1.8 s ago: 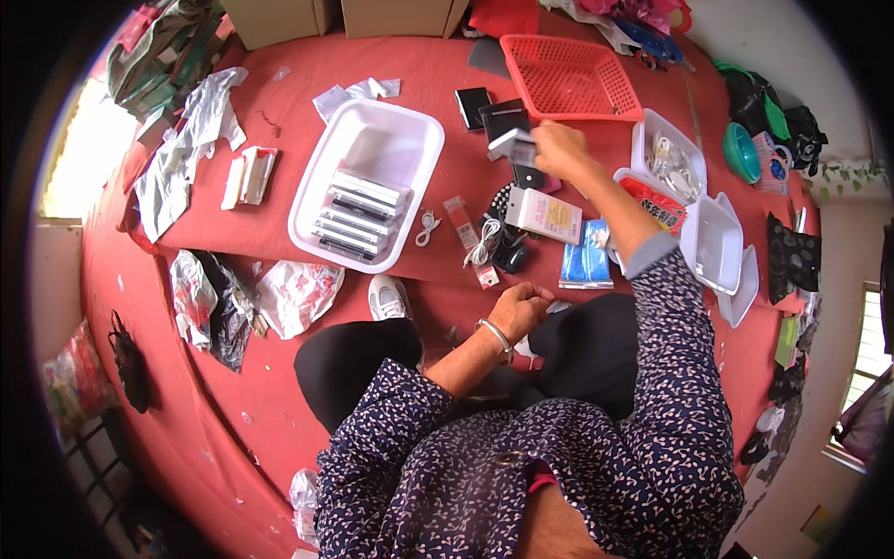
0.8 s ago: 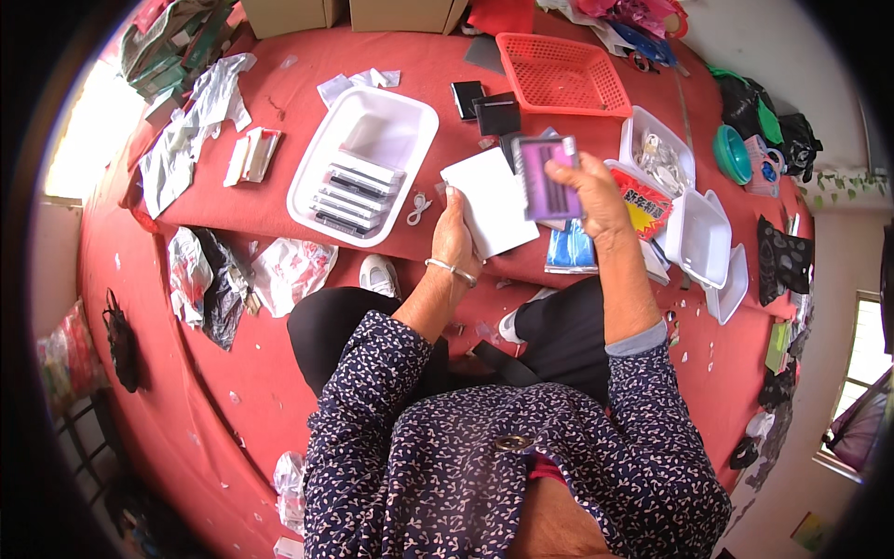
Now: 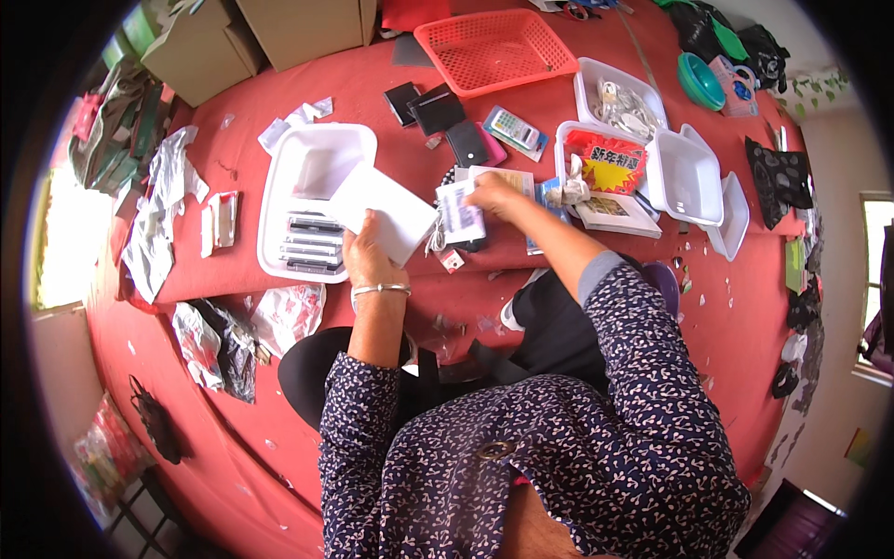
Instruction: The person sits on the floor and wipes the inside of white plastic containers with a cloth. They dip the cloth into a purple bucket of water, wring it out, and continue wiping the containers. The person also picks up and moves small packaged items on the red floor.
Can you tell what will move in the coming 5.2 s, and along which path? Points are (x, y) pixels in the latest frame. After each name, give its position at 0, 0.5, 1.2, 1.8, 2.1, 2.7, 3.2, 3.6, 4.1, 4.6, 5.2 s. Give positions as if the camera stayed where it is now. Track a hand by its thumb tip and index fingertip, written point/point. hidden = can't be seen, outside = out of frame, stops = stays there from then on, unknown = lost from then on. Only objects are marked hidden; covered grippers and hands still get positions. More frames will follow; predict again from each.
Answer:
small purple eyelash case: (461, 211) (428, 211) hidden hidden hidden hidden hidden hidden hidden hidden hidden
clear eyelash case with pink card and white back: (383, 214) (381, 217) (412, 177) (382, 199) (397, 190) (415, 170) (412, 169) (422, 165) (450, 186) (439, 192) (445, 176)
left hand: (369, 212)/(367, 202) (364, 211)/(369, 205) (352, 207)/(363, 215) (319, 218)/(350, 182) (323, 211)/(365, 172) (374, 203)/(395, 170) (423, 205)/(421, 186) (451, 220)/(445, 197) (383, 194)/(421, 196) (397, 198)/(416, 200) (381, 194)/(417, 197)
right hand: (464, 199)/(462, 194) (433, 191)/(441, 186) (436, 191)/(433, 167) (417, 241)/(392, 223) (435, 221)/(411, 206) (466, 145)/(454, 130) (454, 161)/(441, 137) (447, 167)/(436, 144) (482, 168)/(457, 149) (467, 184)/(444, 161) (477, 153)/(467, 148)

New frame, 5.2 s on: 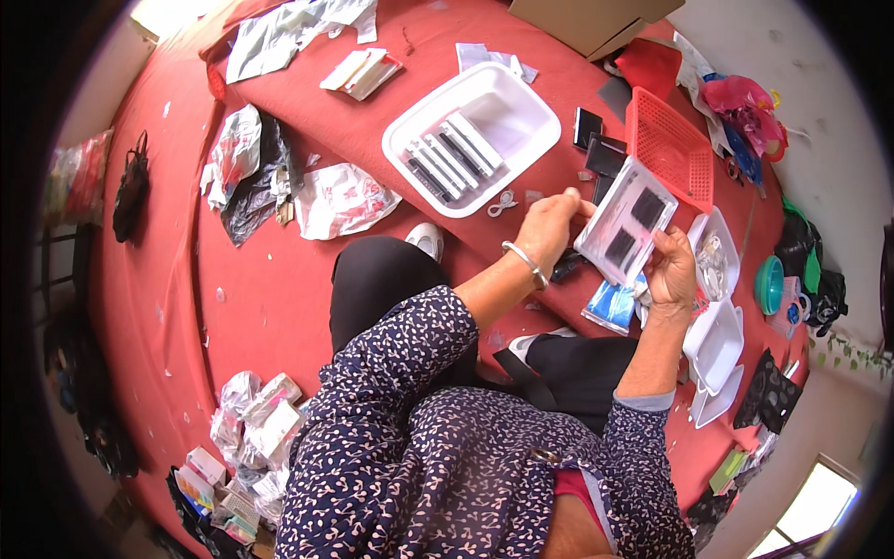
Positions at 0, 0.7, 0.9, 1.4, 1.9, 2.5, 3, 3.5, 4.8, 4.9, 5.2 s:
clear eyelash case with pink card and white back: (626, 221) (428, 61) (369, 59) (394, 66) (378, 66) (400, 67) (415, 70) (485, 107) (517, 132) stops
stack of white eyelash cases: (474, 143) (474, 143) (474, 143) (474, 143) (479, 135) (492, 129) (518, 111) (614, 143) (588, 187) (589, 188) (595, 185)
left hand: (573, 188)/(592, 215) (438, 80)/(433, 67) (364, 73)/(367, 68) (377, 77)/(383, 70) (361, 77)/(370, 71) (378, 78)/(391, 71) (393, 81)/(402, 76) (470, 112)/(478, 113) (509, 129)/(531, 130) stops
right hand: (658, 227)/(650, 216) (552, 163)/(545, 153) (501, 151)/(497, 139) (498, 149)/(498, 135) (488, 160)/(489, 140) (512, 136)/(513, 118) (519, 132)/(527, 129) (599, 187)/(601, 167) (560, 236)/(585, 207) (560, 237)/(585, 208) (559, 234)/(585, 200)

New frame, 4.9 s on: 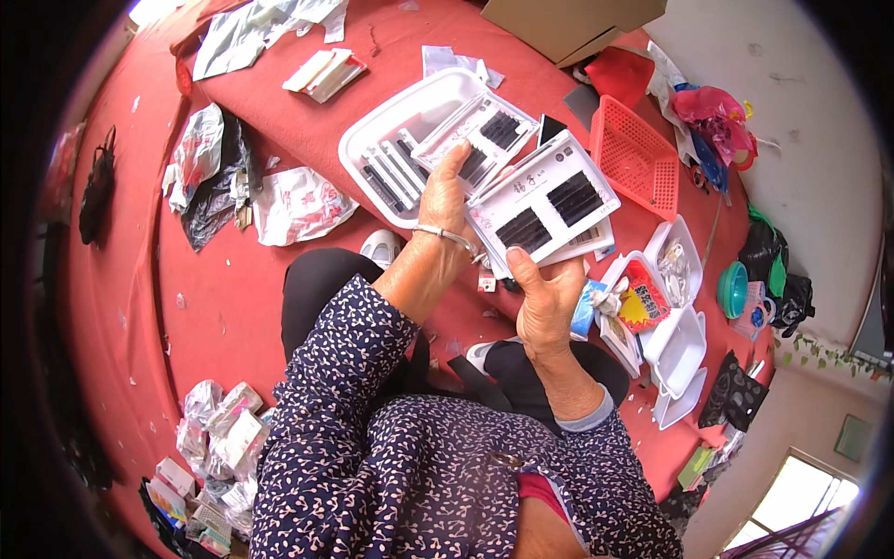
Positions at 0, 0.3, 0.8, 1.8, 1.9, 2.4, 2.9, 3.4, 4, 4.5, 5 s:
clear eyelash case with pink card and white back: (476, 141) (477, 140) (476, 139) (507, 129) (513, 132) (533, 151) (534, 153) (537, 145) stops
stack of white eyelash cases: (543, 207) (555, 204) (556, 206) (575, 212) (576, 213) (593, 234) (594, 234) (580, 252) (558, 258) (544, 252) (527, 244)
left hand: (467, 139)/(490, 140) (469, 139)/(490, 139) (468, 142)/(491, 139) (512, 163)/(516, 145) (516, 167)/(518, 144) (526, 179)/(537, 169) (527, 187)/(536, 173) (509, 165)/(564, 196) (515, 175)/(566, 206) (509, 181)/(549, 203) (506, 178)/(535, 194)
right hand: (514, 251)/(542, 220) (513, 249)/(543, 212) (519, 244)/(538, 216) (527, 253)/(552, 212) (531, 253)/(552, 214) (535, 269)/(563, 231) (542, 268)/(570, 228) (559, 272)/(565, 257) (541, 276)/(541, 271) (540, 273)/(538, 263) (555, 265)/(559, 250)

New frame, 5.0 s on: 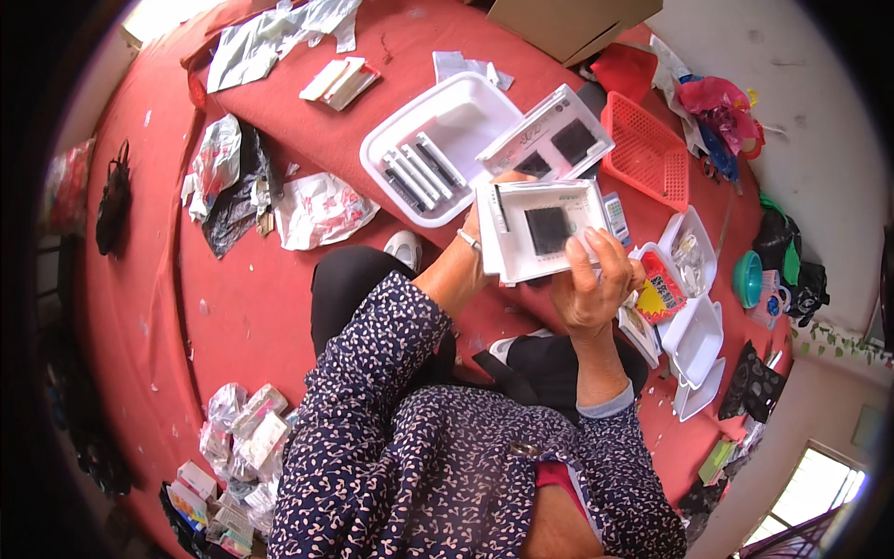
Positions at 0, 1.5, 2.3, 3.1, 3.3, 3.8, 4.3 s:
clear eyelash case with pink card and white back: (546, 141) (580, 195) (569, 190) (570, 191) (570, 192) (570, 192) hidden
stack of white eyelash cases: (545, 229) (671, 227) (659, 222) (660, 231) stops
left hand: (521, 177)/(549, 190) (509, 144)/(570, 155) (497, 137)/(562, 147) (507, 135)/(564, 146) (507, 137)/(564, 150) (500, 135)/(561, 148) unknown
right hand: (571, 254)/(574, 240) (671, 263)/(682, 230) (663, 259)/(670, 228) (663, 267)/(672, 239) stops

